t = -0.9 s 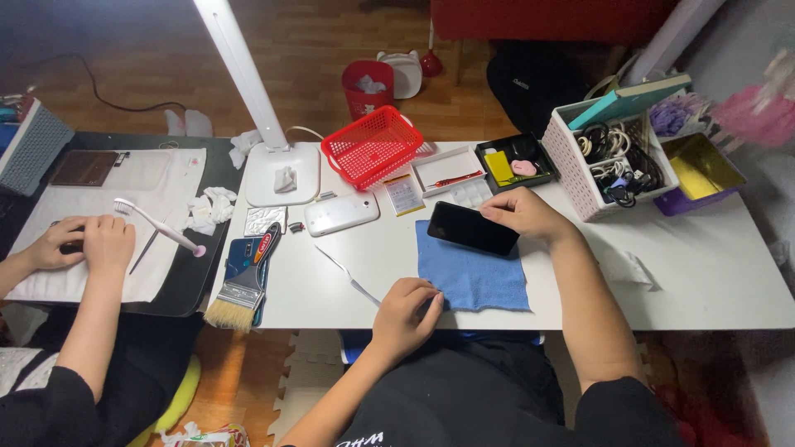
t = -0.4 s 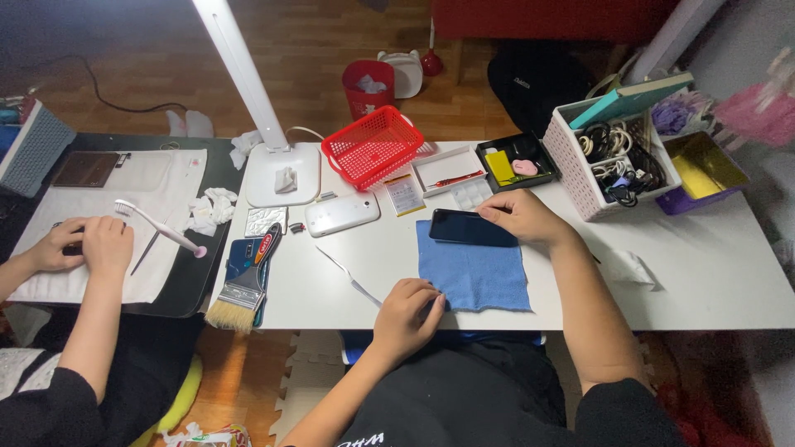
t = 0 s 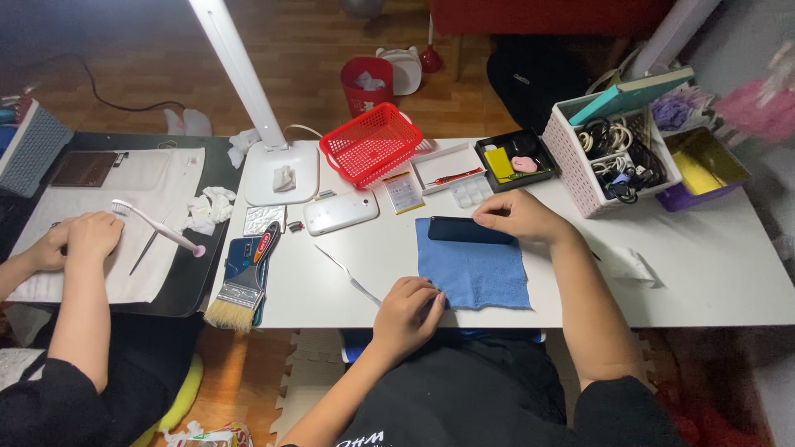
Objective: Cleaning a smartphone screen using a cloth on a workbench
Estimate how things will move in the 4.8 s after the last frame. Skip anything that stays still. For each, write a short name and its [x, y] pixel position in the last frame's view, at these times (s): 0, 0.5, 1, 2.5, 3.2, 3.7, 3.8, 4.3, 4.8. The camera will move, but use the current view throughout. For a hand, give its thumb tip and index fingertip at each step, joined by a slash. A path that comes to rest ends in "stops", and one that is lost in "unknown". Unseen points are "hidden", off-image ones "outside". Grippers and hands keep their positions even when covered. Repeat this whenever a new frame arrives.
black smartphone: [472, 231] [473, 238] [474, 244] [472, 264] stops
left hand: [443, 296]/[437, 299] [443, 296]/[438, 299] [443, 295]/[438, 298] [443, 296]/[439, 299] [444, 297]/[439, 299] [453, 292]/[444, 263] [456, 282]/[444, 246] stops
right hand: [474, 220]/[473, 223] [475, 243]/[470, 228] [474, 251]/[464, 227] [471, 232]/[463, 217] [472, 233]/[463, 218] [443, 241]/[436, 235] [445, 238]/[437, 235] [448, 236]/[440, 234] [461, 230]/[456, 231]

